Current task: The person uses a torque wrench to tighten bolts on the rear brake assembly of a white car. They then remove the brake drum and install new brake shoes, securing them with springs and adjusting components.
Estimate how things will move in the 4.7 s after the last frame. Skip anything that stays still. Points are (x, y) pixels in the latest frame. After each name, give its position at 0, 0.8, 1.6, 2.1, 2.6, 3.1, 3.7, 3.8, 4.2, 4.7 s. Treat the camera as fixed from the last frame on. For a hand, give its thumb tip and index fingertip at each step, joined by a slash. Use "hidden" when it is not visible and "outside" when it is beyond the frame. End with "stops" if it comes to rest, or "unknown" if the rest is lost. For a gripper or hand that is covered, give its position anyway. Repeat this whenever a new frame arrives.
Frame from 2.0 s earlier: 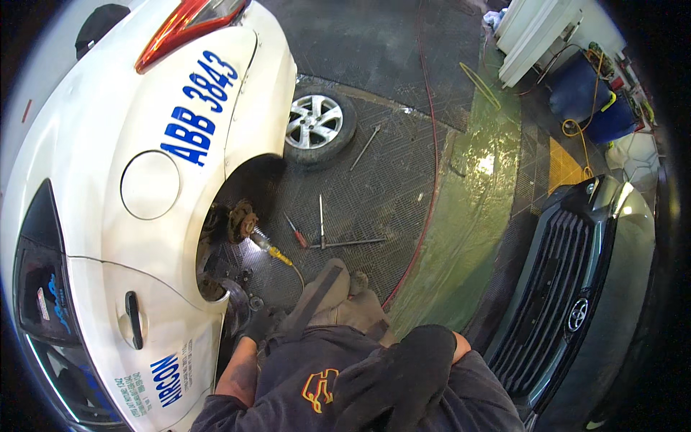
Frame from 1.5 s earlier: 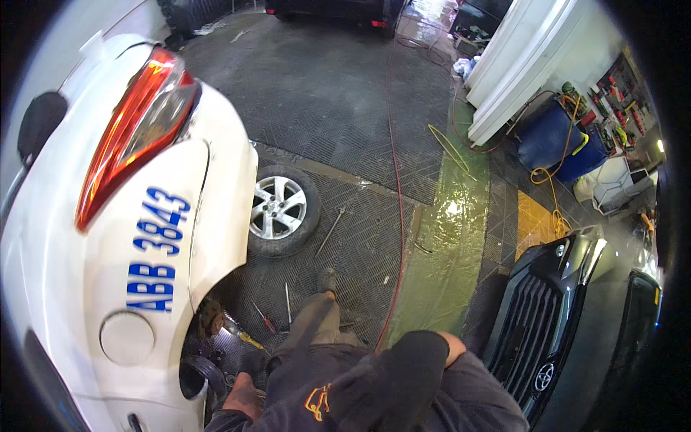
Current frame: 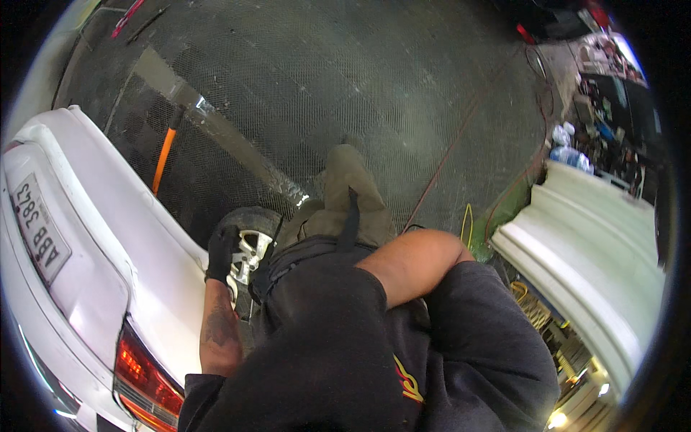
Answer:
left hand: (232, 230)/(236, 230) (204, 137)/(211, 142) (92, 75)/(98, 74) (57, 109)/(61, 110) (54, 127)/(60, 128) (53, 142)/(59, 137) (47, 148)/(53, 148) (58, 169)/(61, 175) (70, 198)/(72, 199) (69, 201)/(73, 200)
right hand: outside outside (100, 3)/(103, 3) (57, 71)/(63, 64) (43, 110)/(47, 106) (34, 145)/(36, 144) (45, 151)/(49, 147) (55, 163)/(59, 160) (74, 208)/(77, 208) (78, 221)/(82, 224)

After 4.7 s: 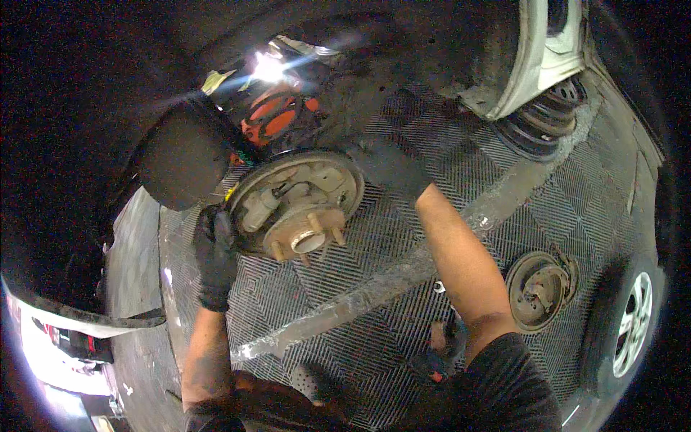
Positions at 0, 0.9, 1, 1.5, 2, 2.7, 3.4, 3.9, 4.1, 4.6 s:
curved metal brake shoe with lever: (542, 288) (542, 288) (538, 286) (534, 284) (507, 230) (347, 299) (341, 300) (370, 292) (377, 290) (418, 256)
parking brake cable: hidden (323, 252) (323, 252) (323, 252) (323, 252) (323, 252) (323, 252) (323, 252) (323, 252) (369, 220)
left hand: (223, 211)/(227, 210) (209, 215)/(197, 195) (208, 216)/(198, 195) (203, 217)/(190, 197) (211, 244)/(195, 220) (346, 317)/(349, 296) (344, 311)/(356, 299) (343, 289)/(341, 275) (320, 268)/(318, 253) (392, 237)/(406, 241)
right hand: (348, 150)/(348, 143) (543, 285)/(551, 273) (536, 291)/(551, 271) (541, 276)/(543, 257) (508, 229)/(508, 219) (368, 302)/(368, 302) (362, 313)/(361, 295) (391, 300)/(396, 286) (397, 298)/(398, 278) (423, 261)/(433, 239)

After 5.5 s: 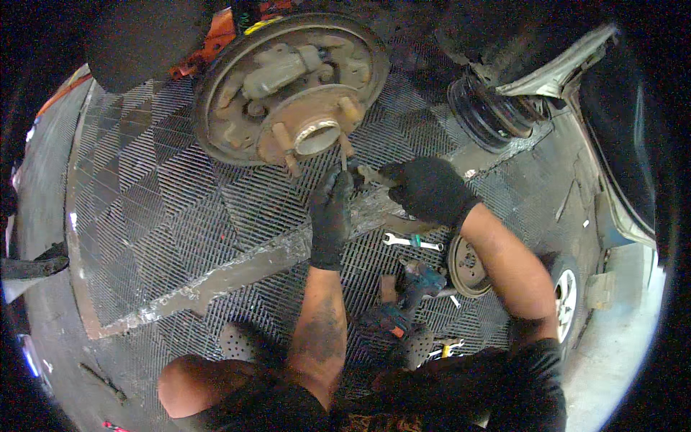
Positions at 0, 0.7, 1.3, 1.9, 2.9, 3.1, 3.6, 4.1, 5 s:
curved metal brake shoe with lever: (387, 197) (357, 216) (377, 232) (366, 209) (358, 198) (362, 174) (375, 180) (387, 192) (369, 176)
parking brake cable: (344, 158) (315, 165) stops
left hand: (350, 179)/(352, 171) (320, 185)/(325, 175) (337, 198)/(336, 183) (334, 194)/(353, 182) (318, 192)/(337, 195) (353, 196)/(341, 205) (364, 205)/(350, 182) (357, 196)/(371, 199) (298, 175)/(306, 168)
right hand: (392, 194)/(385, 172) (350, 205)/(342, 184) (367, 202)/(358, 189) (375, 191)/(369, 174) (374, 207)/(371, 188) (383, 172)/(381, 175) (397, 162)/(387, 177) (388, 200)/(379, 178) (378, 192)/(372, 171)

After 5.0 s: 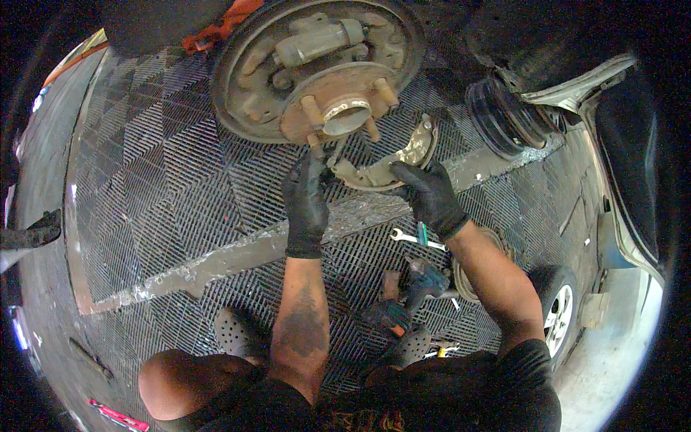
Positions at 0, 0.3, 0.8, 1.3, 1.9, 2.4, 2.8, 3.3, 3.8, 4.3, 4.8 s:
curved metal brake shoe with lever: (387, 167) (374, 173) (332, 214) (340, 213) (329, 224) (328, 221) (333, 218) (344, 216) (341, 204) (347, 196) (343, 200)
parking brake cable: (337, 152) (337, 152) (337, 152) (337, 152) (337, 152) (333, 155) (335, 149) (344, 149) (348, 148) (347, 148) (354, 147)
left hand: (313, 159)/(322, 153) (321, 173)/(342, 165) (305, 168)/(318, 160) (320, 169)/(332, 159) (320, 193)/(319, 176) (317, 195)/(316, 178) (322, 193)/(322, 177) (338, 190)/(339, 177) (332, 179)/(329, 166) (335, 169)/(324, 154) (327, 176)/(319, 162)
right hand: (394, 185)/(390, 163) (377, 176)/(369, 172) (350, 235)/(339, 212) (340, 218)/(344, 210) (332, 228)/(340, 218) (352, 179)/(345, 170) (342, 174)/(342, 168) (354, 156)/(359, 159) (364, 156)/(358, 150) (362, 159)/(356, 155) (363, 152)/(368, 147)

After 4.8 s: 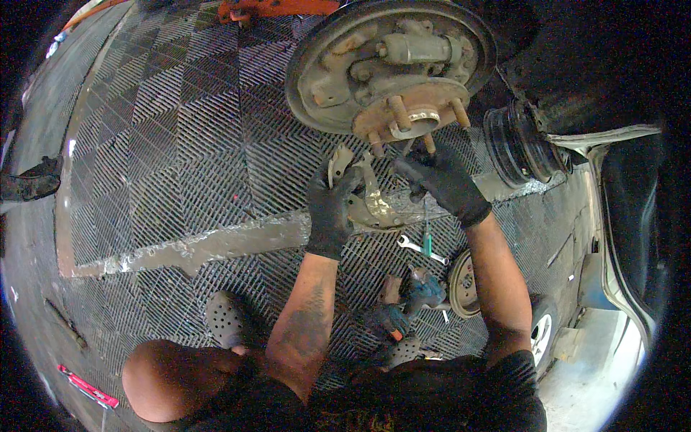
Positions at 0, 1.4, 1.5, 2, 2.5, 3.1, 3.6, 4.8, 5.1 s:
curved metal brake shoe with lever: (367, 200) (370, 206) (361, 204) (365, 208) (366, 197) (363, 183) (364, 179) (390, 184) (397, 187)
parking brake cable: (404, 152) (383, 154) (377, 151) (388, 155) (387, 154) (388, 152) (385, 152) hidden hidden
left hand: (357, 174)/(349, 158) (365, 182)/(357, 170) (354, 181)/(344, 165) (360, 184)/(349, 166) (357, 171)/(350, 158) (367, 163)/(343, 161) (372, 160)/(359, 157) (361, 173)/(373, 169) (356, 172)/(354, 162)
right hand: (401, 157)/(403, 153) (388, 157)/(392, 132) (387, 163)/(388, 141) (384, 157)/(381, 158) (389, 144)/(391, 144) (393, 165)/(386, 150) (380, 160)/(375, 158) (413, 185)/(410, 175) (414, 183)/(415, 161)

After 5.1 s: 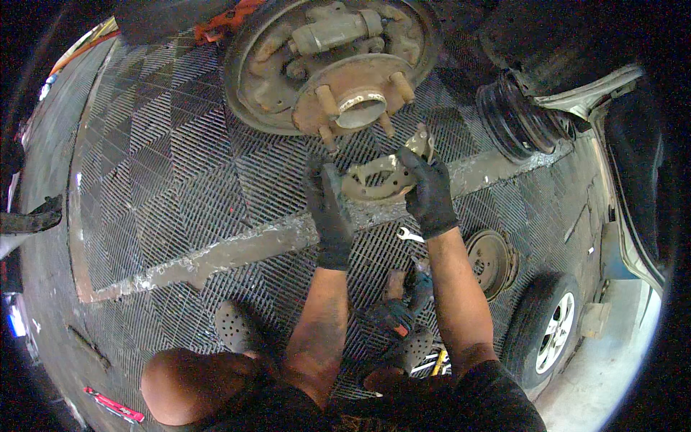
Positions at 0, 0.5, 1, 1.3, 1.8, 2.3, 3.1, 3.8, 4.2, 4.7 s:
curved metal brake shoe with lever: (380, 178) (407, 168) (398, 168) (395, 166) (332, 174) (333, 217) (355, 219) (356, 212) (342, 203) (335, 172)
parking brake cable: hidden (385, 145) (368, 144) (367, 144) (350, 145) (330, 147) (398, 144) (367, 152) (346, 156) (343, 148)
left hand: (335, 170)/(335, 160) (385, 169)/(381, 163) (366, 177)/(369, 160) (360, 160)/(363, 165) (318, 177)/(325, 166) (316, 205)/(306, 187) (323, 178)/(336, 178) (332, 173)/(330, 161) (315, 188)/(294, 165) (315, 164)/(294, 144)
right hand: (398, 172)/(395, 149) (407, 145)/(411, 125) (413, 126)/(410, 120) (416, 137)/(417, 127) (365, 147)/(379, 128) (334, 146)/(331, 149) (395, 159)/(393, 159) (367, 146)/(359, 153) (349, 143)/(348, 153) (347, 139)/(338, 143)

